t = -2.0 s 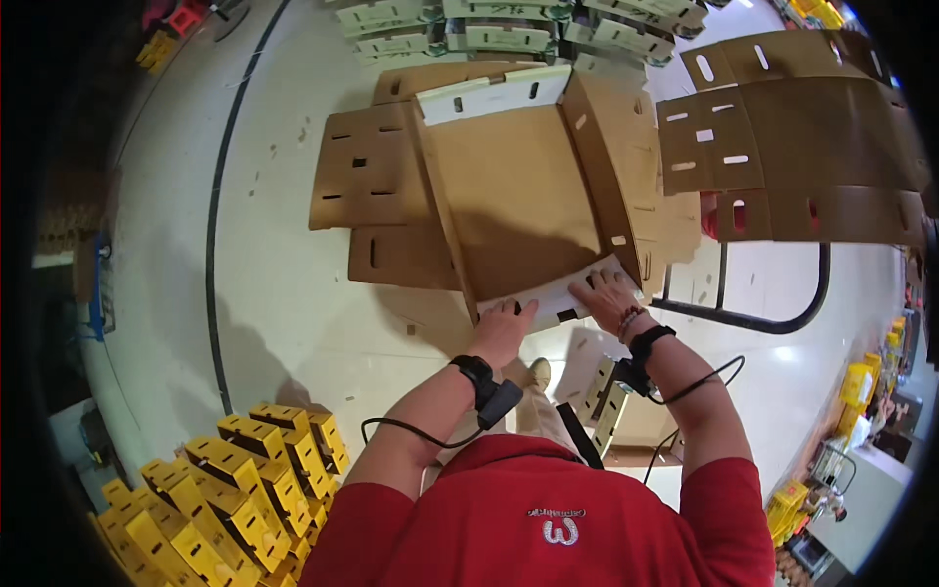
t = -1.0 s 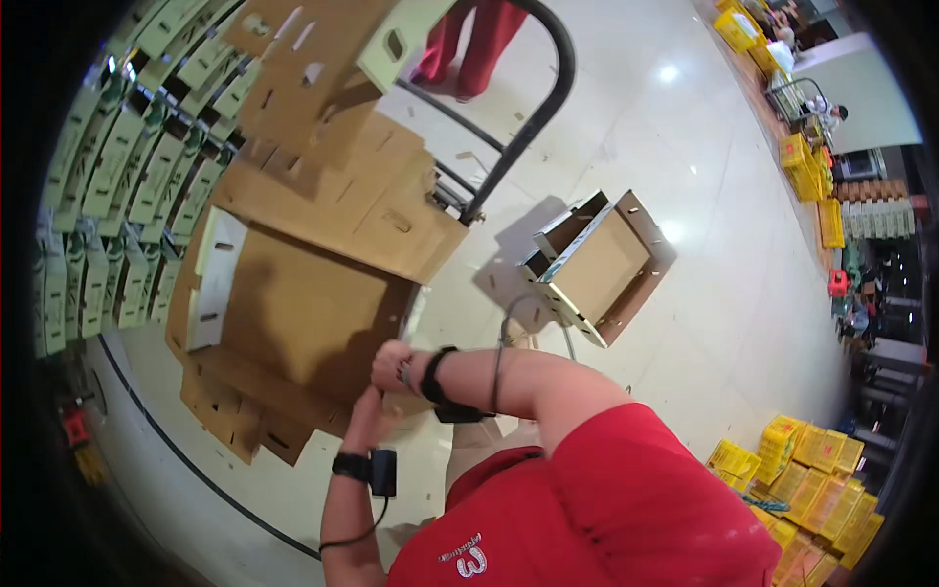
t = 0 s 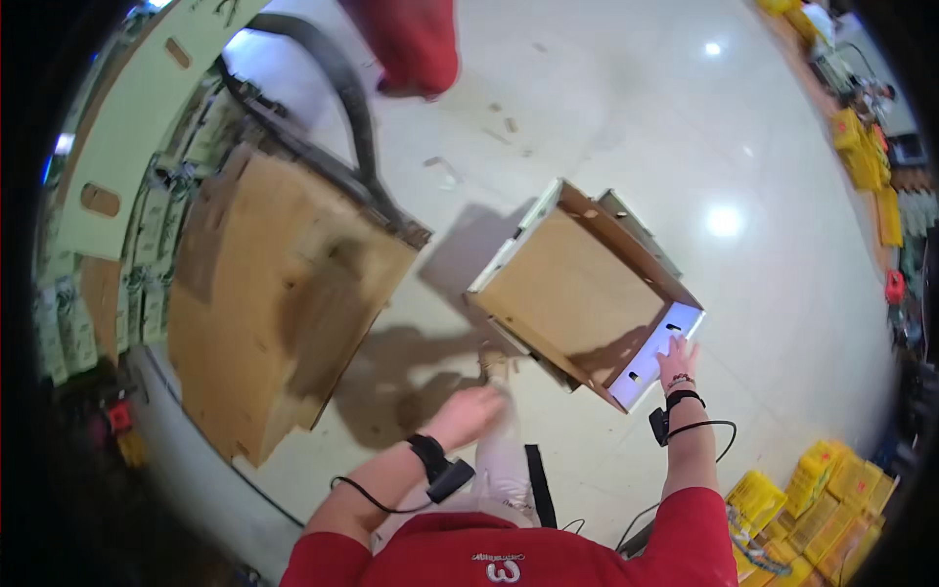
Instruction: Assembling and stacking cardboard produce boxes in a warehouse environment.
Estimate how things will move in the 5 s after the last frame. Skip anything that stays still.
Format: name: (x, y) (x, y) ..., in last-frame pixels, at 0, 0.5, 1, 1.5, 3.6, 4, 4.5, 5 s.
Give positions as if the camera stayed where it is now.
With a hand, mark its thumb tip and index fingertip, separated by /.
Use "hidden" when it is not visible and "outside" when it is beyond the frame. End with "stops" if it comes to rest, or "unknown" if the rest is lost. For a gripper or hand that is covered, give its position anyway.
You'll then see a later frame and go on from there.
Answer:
cardboard produce box with white end flaps: (584, 293) (545, 317) stops
die-cut cardboard mango box: (282, 293) (282, 293) (282, 296) (249, 336) (283, 333) (272, 334) (281, 328) (231, 342)
left hand: (492, 420)/(499, 402) (326, 402)/(323, 390) (300, 429)/(293, 415) (212, 498)/(203, 488) (236, 502)/(227, 485) (165, 512)/(157, 491) (229, 526)/(214, 505) (170, 531)/(160, 514)
right hand: (666, 362)/(663, 355) (369, 308)/(372, 280) (306, 253)/(323, 237) (264, 471)/(272, 459) (241, 396)/(243, 389) (110, 329)/(114, 335) (282, 349)/(276, 360) (77, 362)/(74, 362)

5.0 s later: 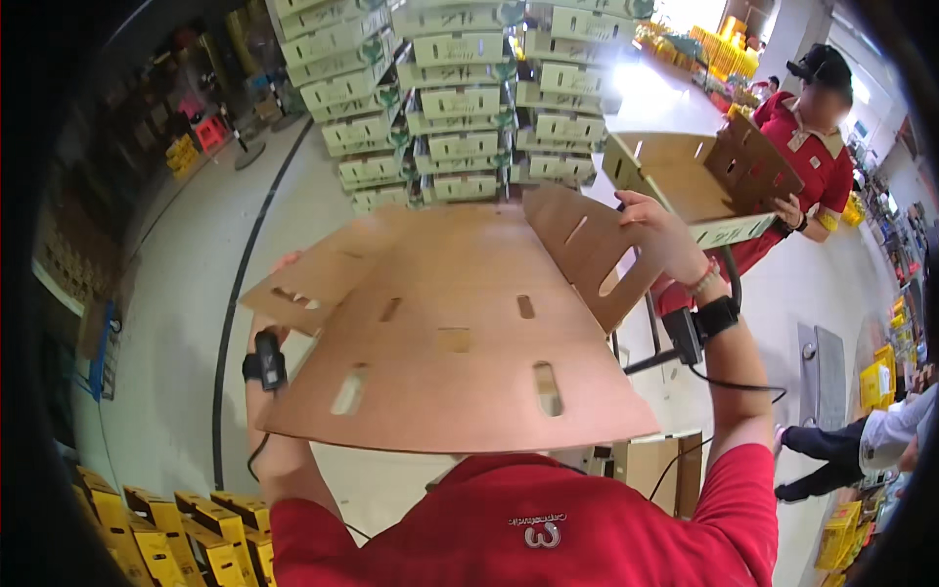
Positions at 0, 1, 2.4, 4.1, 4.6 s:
die-cut cardboard mango box: (455, 286) (494, 337) (488, 287) (473, 279) (424, 271)
left hand: (288, 283)/(294, 263) (411, 442)/(422, 415) (458, 377)/(466, 371) (538, 401)/(536, 394) (301, 307)/(321, 293)
right hand: (634, 238)/(625, 228) (589, 450)/(580, 430) (534, 373)/(515, 368) (416, 318)/(424, 307) (512, 232)/(508, 235)

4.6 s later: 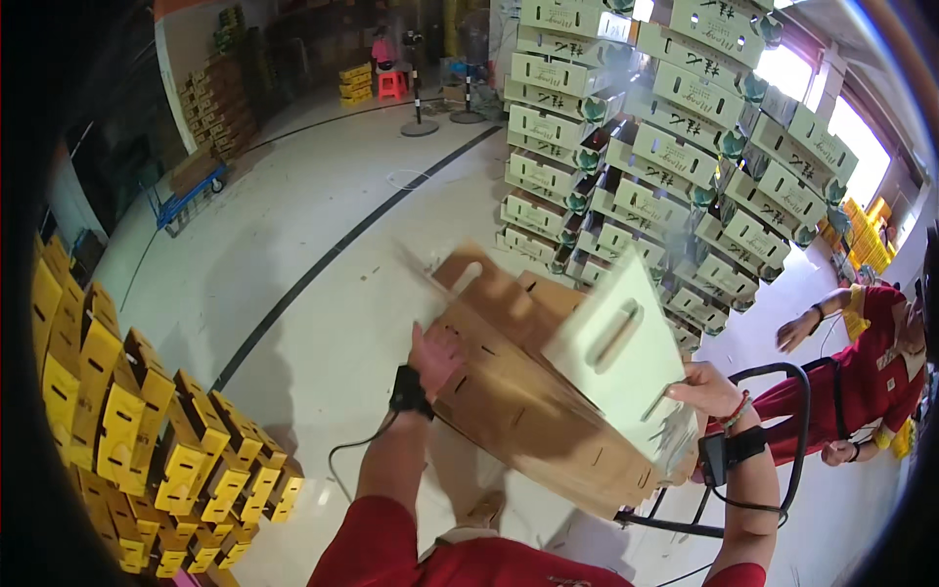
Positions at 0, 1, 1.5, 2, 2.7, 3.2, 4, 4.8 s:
die-cut cardboard mango box: (565, 374) (638, 539) (628, 562) (623, 469) (599, 393) (590, 400) (606, 424) outside
left hand: (422, 324)/(447, 321) (560, 504)/(555, 478) (463, 586)/(491, 567) (493, 426)/(496, 444) (521, 476)/(544, 452) (510, 485)/(529, 473) (487, 458)/(508, 456) outside
right hand: (666, 392)/(658, 389) (678, 556)/(692, 550) outside (684, 488)/(667, 496) (580, 486)/(580, 462) (557, 505)/(549, 486) (544, 485)/(544, 486) outside

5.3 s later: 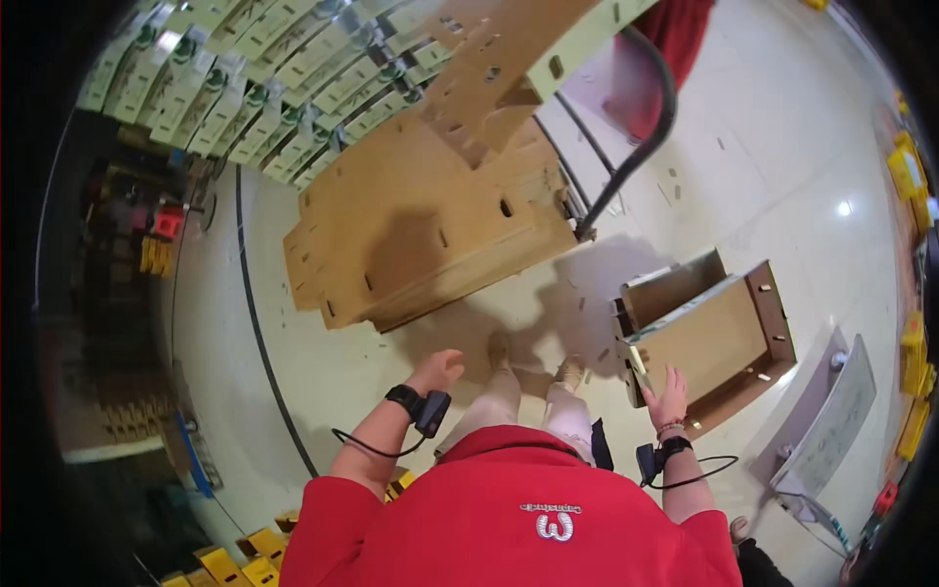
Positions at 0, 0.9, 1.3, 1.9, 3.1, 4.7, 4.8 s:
die-cut cardboard mango box: (418, 220) (404, 208) (372, 215) (357, 332) (381, 274) (397, 195) (394, 195)
left hand: (461, 370)/(458, 354) (402, 291)/(395, 266) (288, 297)/(282, 279) (248, 466)/(249, 446) (216, 343)/(228, 324) (380, 298)/(367, 294) (379, 298)/(360, 290)
right hand: (641, 393)/(668, 364) (511, 202)/(535, 198) (399, 275)/(397, 277) (424, 230)/(420, 226) (362, 179)/(359, 187) (453, 258)/(469, 241) (453, 260)/(465, 233)

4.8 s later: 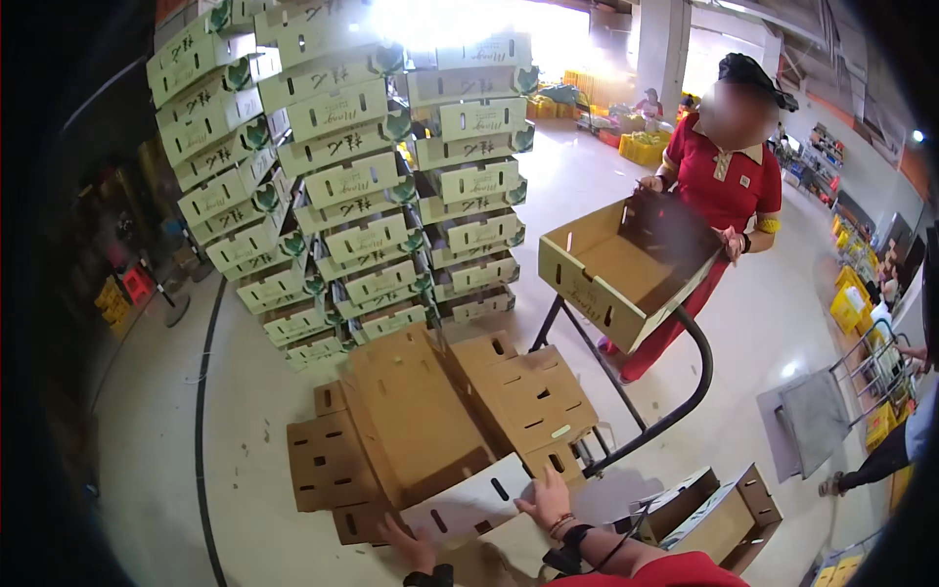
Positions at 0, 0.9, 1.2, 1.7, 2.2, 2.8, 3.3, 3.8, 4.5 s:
die-cut cardboard mango box: (430, 426) (443, 448) (440, 449) (431, 450) (405, 489) (554, 551) (593, 547) (551, 527) (443, 445)
left hand: (425, 530)/(401, 519) (485, 550)/(487, 529) (485, 551)/(488, 531) (543, 546)/(541, 522) (264, 520)/(283, 495) (462, 553)/(457, 497) (524, 553)/(493, 498) (429, 585)/(390, 546) (395, 525)/(381, 521)
right hand: (518, 506)/(529, 483) (538, 529)/(504, 521) (534, 526)/(503, 522) (383, 502)/(376, 476) (478, 421)/(473, 414) (668, 505)/(666, 479) (648, 522)/(661, 488) (590, 555)/(591, 528) (510, 493)/(522, 494)

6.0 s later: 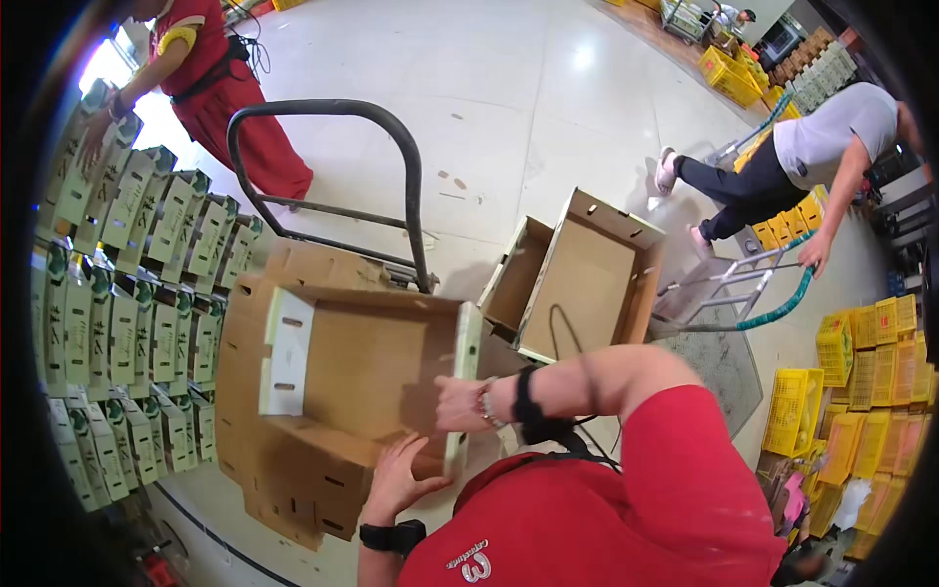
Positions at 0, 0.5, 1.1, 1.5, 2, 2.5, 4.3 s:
die-cut cardboard mango box: (367, 374) (611, 299) (606, 272) (581, 252) (581, 252) (581, 252) hidden
flat die-cut cardboard sheet: (271, 448) (271, 448) (271, 448) (271, 448) (264, 407) (205, 468) (355, 516)
left hand: (442, 473)/(421, 441) (558, 391)/(555, 364) (461, 447)/(447, 432) (421, 465)/(409, 457) (389, 504)/(382, 501) (339, 464)/(305, 454) outside
right hand: (462, 426)/(461, 425) (694, 318)/(686, 315) (631, 343)/(617, 334) (584, 326)/(575, 289) (379, 318)/(385, 301) (306, 333)/(310, 335) (331, 359)/(341, 354)

